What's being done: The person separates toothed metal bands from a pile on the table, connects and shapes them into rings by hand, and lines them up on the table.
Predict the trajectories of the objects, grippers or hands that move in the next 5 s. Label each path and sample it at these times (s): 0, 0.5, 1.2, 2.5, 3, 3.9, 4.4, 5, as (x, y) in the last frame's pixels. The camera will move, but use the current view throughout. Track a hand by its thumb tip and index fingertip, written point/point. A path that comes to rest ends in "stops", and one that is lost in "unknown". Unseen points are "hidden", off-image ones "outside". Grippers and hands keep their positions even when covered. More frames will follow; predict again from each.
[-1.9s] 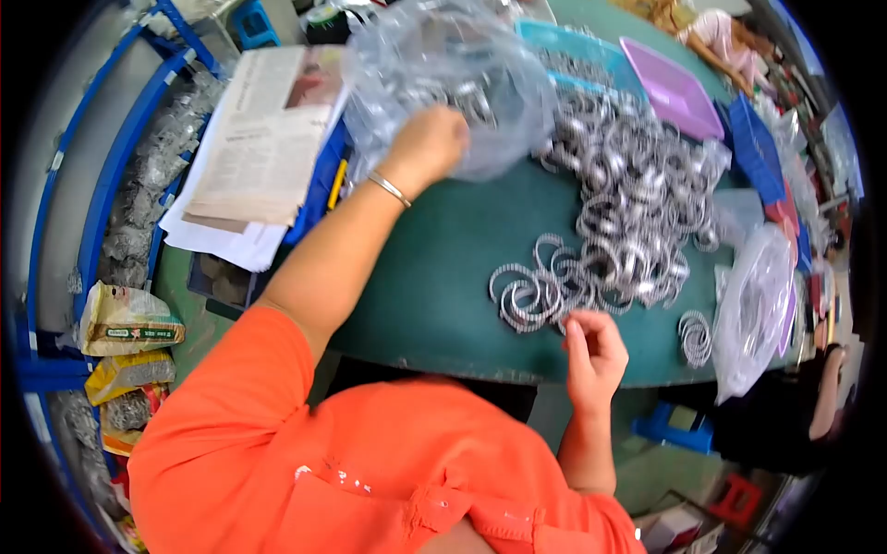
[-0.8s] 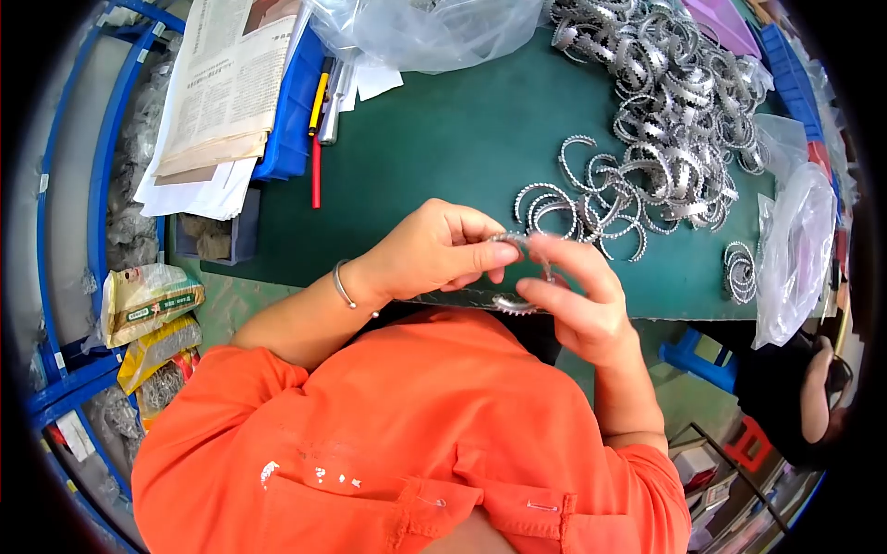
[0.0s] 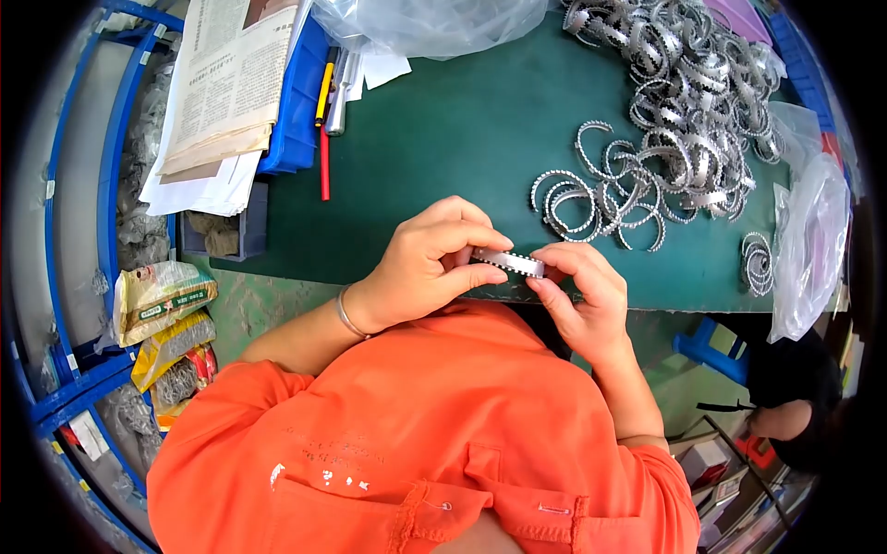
toothed silver metal band: (507, 262) (517, 259) (508, 267) (520, 257) (523, 261) (524, 257) (528, 252) (532, 250)
left hand: (493, 277)/(502, 247) (490, 270)/(496, 253) (492, 268)/(498, 252) (493, 267)/(499, 237) (491, 277)/(508, 229) (505, 278)/(518, 246) (473, 228)/(500, 223) (478, 231)/(503, 227)
right hand: (534, 279)/(542, 253) (541, 276)/(549, 251) (532, 280)/(545, 249) (551, 269)/(556, 251) (555, 261)/(550, 244) (547, 257)/(533, 256) (581, 245)/(561, 270) (584, 244)/(559, 262)

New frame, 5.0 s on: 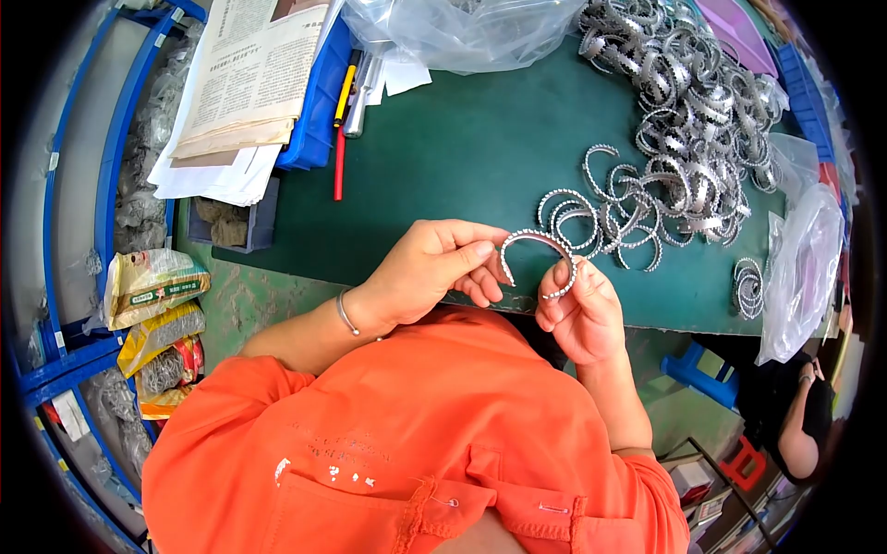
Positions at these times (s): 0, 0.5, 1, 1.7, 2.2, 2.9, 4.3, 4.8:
toothed silver metal band: (538, 263) (535, 262) (532, 285) (537, 275) (582, 178) hidden hidden hidden
toothed silver metal band: hidden hidden hidden hidden hidden (571, 223) (539, 217) (498, 270)
left hand: (488, 242)/(512, 239) (495, 246)/(511, 230) (491, 255)/(522, 261) (507, 279)/(510, 291) (563, 149)/(552, 141) (551, 199)/(558, 185) (506, 217)/(514, 204) (474, 248)/(500, 244)
right hand: (586, 261)/(562, 276) (576, 267)/(558, 263) (549, 308)/(571, 265) (580, 264)/(557, 281) (569, 278)/(551, 279) (590, 229)/(604, 214) (589, 237)/(603, 213) (531, 293)/(535, 251)

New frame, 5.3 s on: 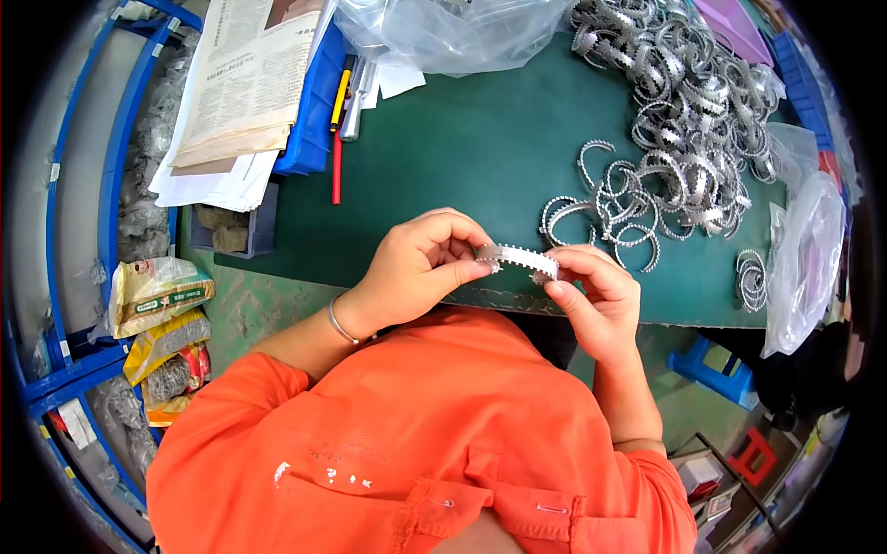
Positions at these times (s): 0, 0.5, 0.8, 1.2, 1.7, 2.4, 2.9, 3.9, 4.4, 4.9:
toothed silver metal band: (517, 260) (529, 266) (530, 272) (521, 271) (513, 257) (517, 263) (515, 265) (506, 288) (517, 280) (526, 275)
left hand: (480, 270)/(485, 248) (492, 285)/(505, 253) (490, 271)/(503, 260) (486, 268)/(493, 271) (498, 283)/(501, 280) (485, 248)/(503, 232) (473, 237)/(500, 231) (486, 245)/(506, 253) (480, 240)/(498, 247) (481, 239)/(499, 252)
right hand: (546, 285)/(550, 254) (558, 269)/(553, 248) (559, 269)/(548, 255) (556, 261)/(550, 238) (540, 259)/(526, 267) (541, 296)/(548, 231) (522, 308)/(542, 239) (490, 342)/(543, 270) (512, 317)/(555, 270) (535, 299)/(554, 265)

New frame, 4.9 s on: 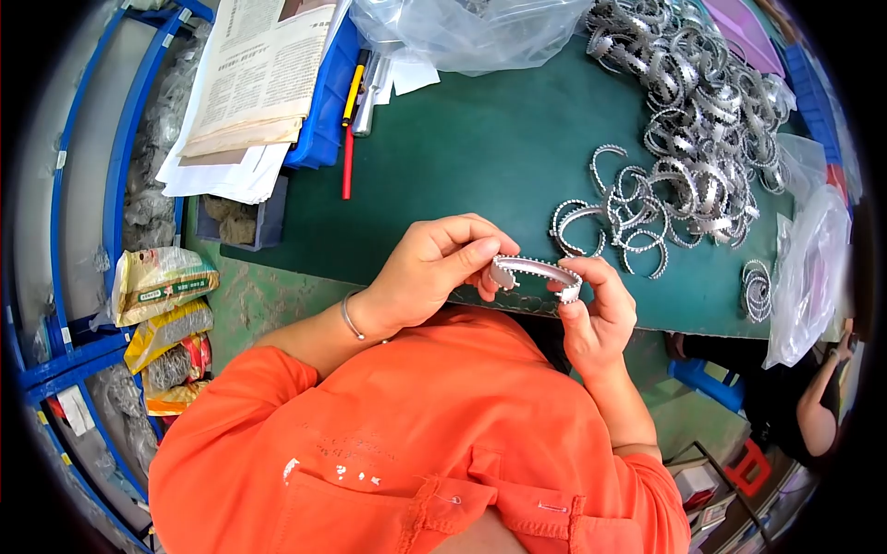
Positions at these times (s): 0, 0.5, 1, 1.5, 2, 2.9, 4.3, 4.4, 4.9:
toothed silver metal band: (536, 277) (529, 275) (827, 278) hidden hidden hidden hidden hidden hidden
toothed silver metal band: hidden hidden hidden hidden (636, 231) (686, 174) (531, 259) (531, 262) (534, 267)
small tangle of toothed metal bands: hidden hidden hidden (637, 212) (636, 202) (620, 162) (583, 162) stops
left hand: (493, 240)/(510, 253) (510, 267)/(514, 260) (498, 237)/(504, 233) (506, 249)/(510, 247) (526, 273)/(535, 255) unknown
right hand: (545, 301)/(565, 268) (547, 267)/(559, 264) (814, 280)/(811, 282) (628, 241)/(644, 232) (648, 218)/(646, 205) (689, 183)/(706, 163) (557, 288)/(563, 229) (555, 286)/(563, 230) (547, 295)/(562, 241)

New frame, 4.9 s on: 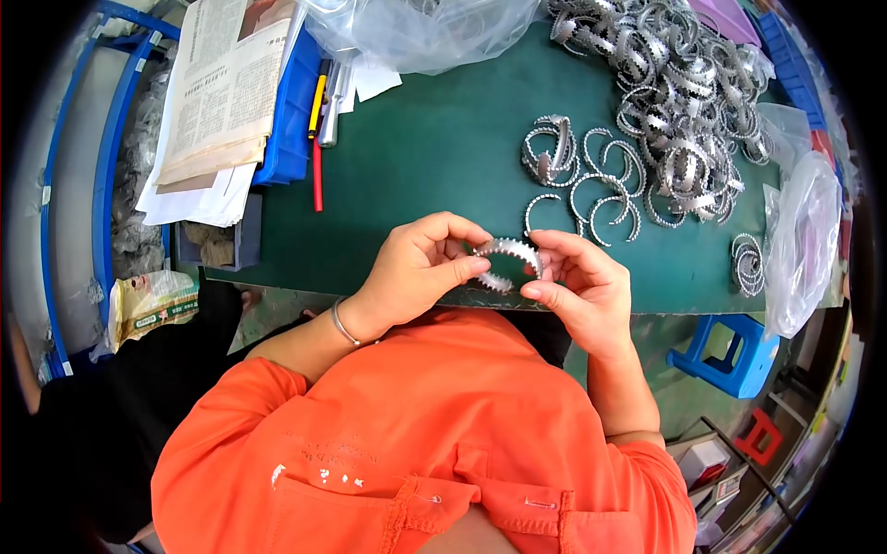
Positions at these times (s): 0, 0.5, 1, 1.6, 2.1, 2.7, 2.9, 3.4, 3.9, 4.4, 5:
toothed silver metal band: (507, 263) (512, 275) (498, 280) (493, 274) (528, 256) (522, 259) (513, 254) (521, 245) (506, 260) (519, 271) (530, 267)
left hand: (479, 261)/(485, 242) (483, 271)/(489, 249) (486, 257)/(497, 262) (479, 249)/(492, 236) (490, 280)/(497, 244) (482, 265)/(495, 253) (487, 270)/(493, 255) (488, 265)/(490, 254) (487, 265)/(487, 246) (485, 260)/(492, 253) (490, 268)/(503, 252)
right hand: (524, 291)/(534, 235) (525, 290)/(534, 243) (523, 292)/(531, 240) (536, 274)/(534, 249) (559, 251)/(557, 230) (554, 251)/(549, 231) (549, 255)/(549, 237) (519, 282)/(513, 265) (529, 279)/(529, 267) (562, 252)/(545, 241) (573, 246)/(551, 239)

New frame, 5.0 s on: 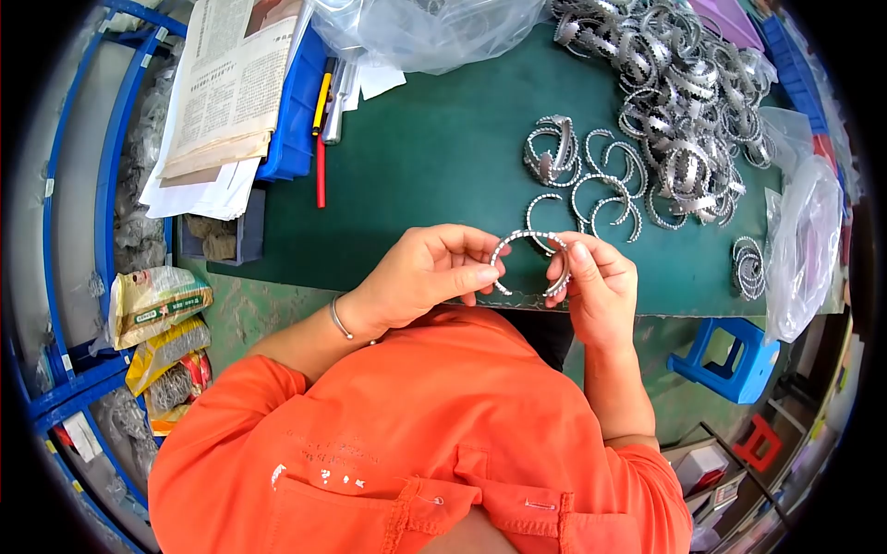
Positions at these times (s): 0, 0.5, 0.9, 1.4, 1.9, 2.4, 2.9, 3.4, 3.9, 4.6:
toothed silver metal band: (529, 263) (528, 262) (525, 256) (508, 252) (525, 247) (508, 284) outside hidden hidden hidden
toothed silver metal band: (553, 222) (553, 222) (553, 222) (553, 222) (553, 222) (553, 222) (557, 226) (527, 248) (506, 278) (507, 285)
left hand: (491, 265)/(504, 250) (478, 240)/(500, 229) (471, 231)/(501, 241) (470, 232)/(500, 252) (466, 223)/(491, 226) (500, 273)/(502, 286) (446, 4)/outside (512, 259)/(512, 242) (492, 250)/(506, 252) (500, 264)/(512, 257)
right hand: (573, 245)/(551, 237) (577, 251)/(556, 231) (556, 275)/(559, 240) (519, 273)/(532, 251) (562, 265)/(559, 237) (528, 279)/(513, 305) (570, 260)/(576, 254) (550, 267)/(557, 237) (556, 279)/(543, 243) (563, 267)/(535, 250)

